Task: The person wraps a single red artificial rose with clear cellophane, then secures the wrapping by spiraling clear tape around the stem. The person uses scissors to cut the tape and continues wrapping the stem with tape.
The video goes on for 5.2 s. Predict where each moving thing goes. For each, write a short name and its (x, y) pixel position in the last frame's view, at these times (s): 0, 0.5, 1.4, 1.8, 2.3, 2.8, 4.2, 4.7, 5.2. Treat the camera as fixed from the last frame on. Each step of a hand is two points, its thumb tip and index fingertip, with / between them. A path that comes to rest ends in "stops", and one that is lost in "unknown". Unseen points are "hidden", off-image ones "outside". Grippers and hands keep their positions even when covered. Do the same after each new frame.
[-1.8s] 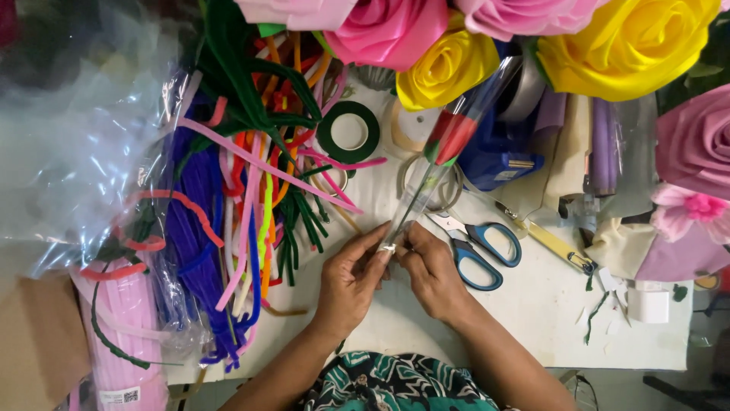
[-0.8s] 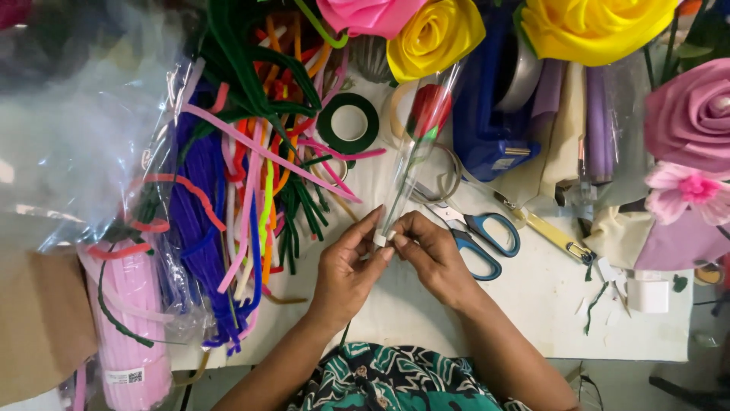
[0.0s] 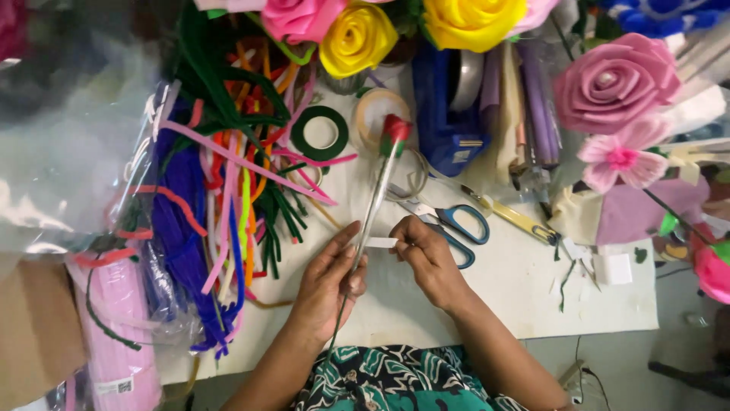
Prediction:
red rose in clear cellophane: (372, 211) (359, 207) (353, 201) (353, 199) (353, 197) (354, 199) (364, 224) stops
cream ribbon: hidden hidden (437, 170) (413, 205) (409, 154) (433, 160) (322, 250) (322, 250) (374, 271)
white tape backing strip: (381, 242) (542, 233) hidden hidden hidden hidden hidden hidden hidden
thin tape roll: (401, 172) (401, 172) (401, 172) (401, 172) (401, 172) (401, 172) (393, 196) (432, 184) (414, 201)
left hand: (355, 249)/(360, 224) (346, 252)/(337, 220) (345, 255)/(328, 228) (344, 254)/(329, 229) (345, 254)/(327, 227) (345, 252)/(330, 227) (358, 284)/(346, 259) (365, 285)/(351, 263) (361, 280)/(347, 257)
right hand: (401, 243)/(399, 253) (552, 247)/(553, 255) (462, 198)/(458, 180) (442, 208)/(442, 209) (449, 172)/(436, 162) (443, 152)/(424, 138) (395, 253)/(394, 246) (392, 219)/(394, 201) (385, 288)/(382, 270)

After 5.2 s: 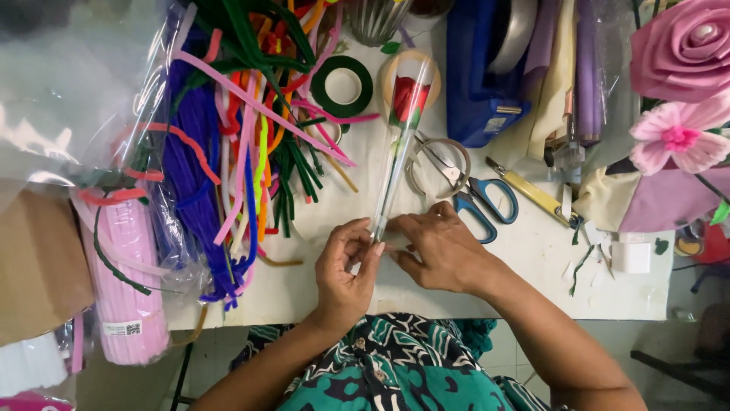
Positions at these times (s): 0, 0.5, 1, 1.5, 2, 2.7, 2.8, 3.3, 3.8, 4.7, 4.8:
red rose in clear cellophane: (388, 192) (388, 189) (390, 190) (387, 204) (400, 212) (418, 218) (416, 217) (402, 206) (398, 207) (390, 202) (386, 197)
cream ribbon: (394, 237) (392, 252) (380, 213) (383, 220) (374, 220) (388, 227) (388, 223) (398, 226) (398, 231) (387, 224) (392, 222)
left hand: (377, 246)/(365, 221) (378, 250)/(367, 226) (383, 252)/(365, 233) (382, 252)/(363, 241) (387, 266)/(386, 250) (403, 275)/(408, 254) (403, 273)/(408, 252) (385, 251)/(391, 237) (384, 254)/(381, 222) (376, 241)/(376, 219) (373, 233)/(372, 208)
right hand: (399, 256)/(397, 238) (404, 251)/(407, 256) (395, 208)/(395, 208) (402, 217)/(402, 213) (403, 223)/(380, 205) (430, 229)/(429, 229) (429, 227)/(435, 230) (416, 228)/(400, 227) (413, 234)/(397, 228) (413, 221)/(398, 224) (406, 214)/(386, 216)

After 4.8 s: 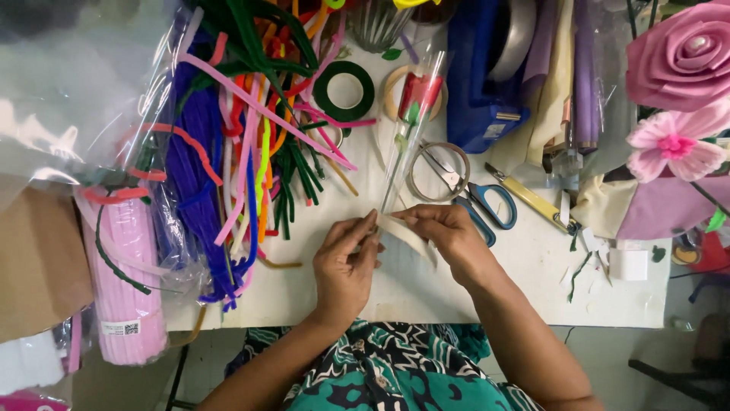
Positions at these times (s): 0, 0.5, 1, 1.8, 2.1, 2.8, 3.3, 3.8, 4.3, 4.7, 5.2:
red rose in clear cellophane: (387, 201) (380, 187) (387, 185) (405, 194) (404, 193) (401, 193) stops
cream ribbon: (394, 225) (387, 205) (401, 206) (411, 205) (410, 201) (412, 207) (414, 198) (412, 201) (405, 196) stops
left hand: (374, 236)/(373, 211) (377, 211)/(375, 185) (391, 199)/(395, 194) (410, 215)/(416, 213) (407, 192)/(408, 194) (405, 220)/(405, 203) (408, 204)/(404, 201) (401, 192)/(397, 193) (398, 198)/(399, 188) (389, 205)/(399, 180) (386, 189)/(387, 196)
right hand: (407, 218)/(387, 219) (402, 204)/(385, 201) (414, 208)/(401, 207) (442, 216)/(433, 197) (434, 215)/(426, 196) (415, 192)/(403, 185) (419, 208)/(419, 190) (424, 221)/(428, 211) (408, 203)/(398, 185) (404, 196)/(402, 191) (401, 200)/(400, 202)

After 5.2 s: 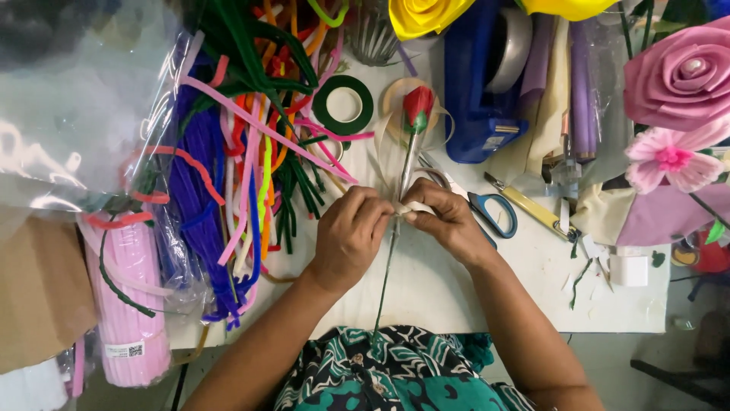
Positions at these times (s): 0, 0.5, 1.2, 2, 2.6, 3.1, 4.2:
cream ribbon: (407, 208) (404, 212) (389, 216) (395, 216) (389, 216) (397, 217) (395, 211)
left hand: (389, 205)/(390, 211) (401, 220)/(393, 221) (374, 225)/(370, 235) (365, 232)/(364, 239) (363, 228)/(366, 229) (384, 223)/(384, 221) (400, 226)/(386, 227)
right hand: (404, 214)/(403, 217) (405, 218)/(403, 222) (407, 210)/(405, 213) (441, 185)/(443, 192) (433, 186)/(430, 179) (400, 247)/(404, 247) (410, 195)/(413, 183)

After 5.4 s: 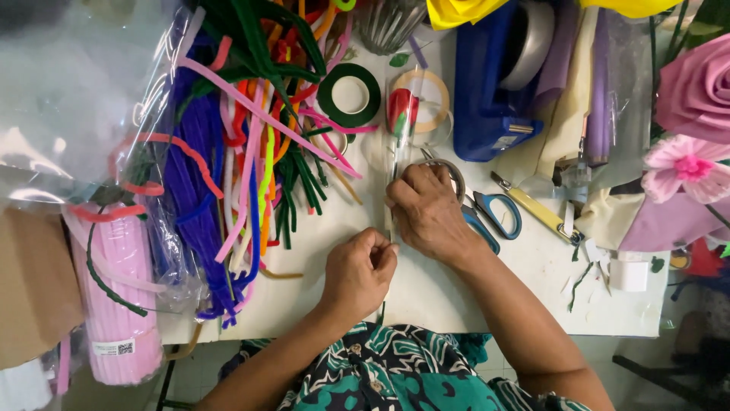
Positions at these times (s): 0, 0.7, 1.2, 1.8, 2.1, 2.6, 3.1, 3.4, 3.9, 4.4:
red rose in clear cellophane: (391, 208) (395, 204) (403, 203) (405, 201) (405, 201) (404, 200) (406, 202) stops
cream ribbon: (389, 223) (395, 221) (406, 227) (410, 227) (411, 228) (405, 227) (410, 228) (411, 226) (415, 212) (412, 217)
left hand: (395, 251)/(387, 255) (391, 247)/(393, 241) (406, 235)/(405, 229) (406, 233)/(406, 226) (399, 230)/(405, 221) (394, 226)/(403, 218) (403, 227)/(407, 219) (402, 229)/(407, 225) (415, 217)/(407, 199) (407, 194)/(404, 193)
right hand: (393, 196)/(395, 202) (435, 206)/(432, 196) (408, 250)/(408, 249) (422, 229)/(424, 236) (415, 233)/(414, 229) (412, 231)/(412, 231) (410, 232)/(407, 223) (409, 233)/(405, 226) (411, 234)/(413, 236) (405, 238)/(407, 242)

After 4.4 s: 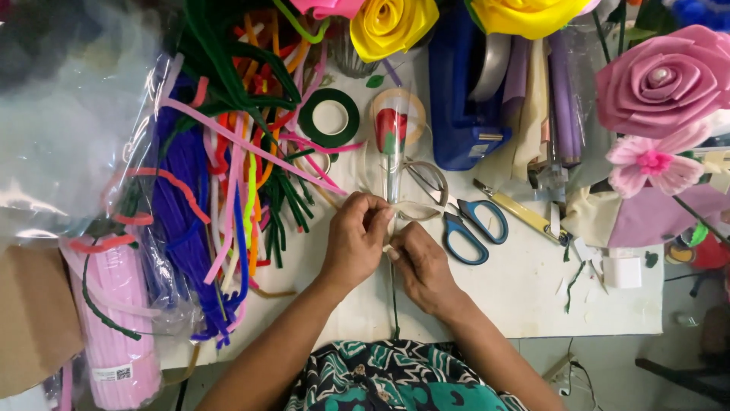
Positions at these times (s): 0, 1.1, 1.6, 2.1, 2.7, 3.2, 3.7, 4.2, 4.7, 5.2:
red rose in clear cellophane: (392, 217) (394, 219) (392, 221) (390, 220) (386, 221) (383, 218) (384, 218) (378, 219) stops
cream ribbon: (396, 228) (416, 244) (406, 250) (407, 255) (400, 250) (397, 247) (389, 252) (382, 254) (378, 247) (375, 246)
left hand: (389, 207)/(387, 206) (407, 254)/(410, 233) (388, 256)/(375, 229) (393, 267)/(382, 238) (386, 266)/(391, 254) (378, 255)/(377, 245) (380, 250)/(376, 242) (374, 249)/(374, 238) (372, 251)/(372, 236) (376, 251)/(380, 240)
right hand: (390, 249)/(392, 253) (393, 247)/(402, 251) (386, 255)/(392, 253) (390, 255)/(394, 257) (383, 257)/(392, 261) (384, 254)/(382, 249) (412, 260)/(407, 240) (396, 252)/(391, 245) (379, 250)/(379, 244) (381, 248)/(384, 245)

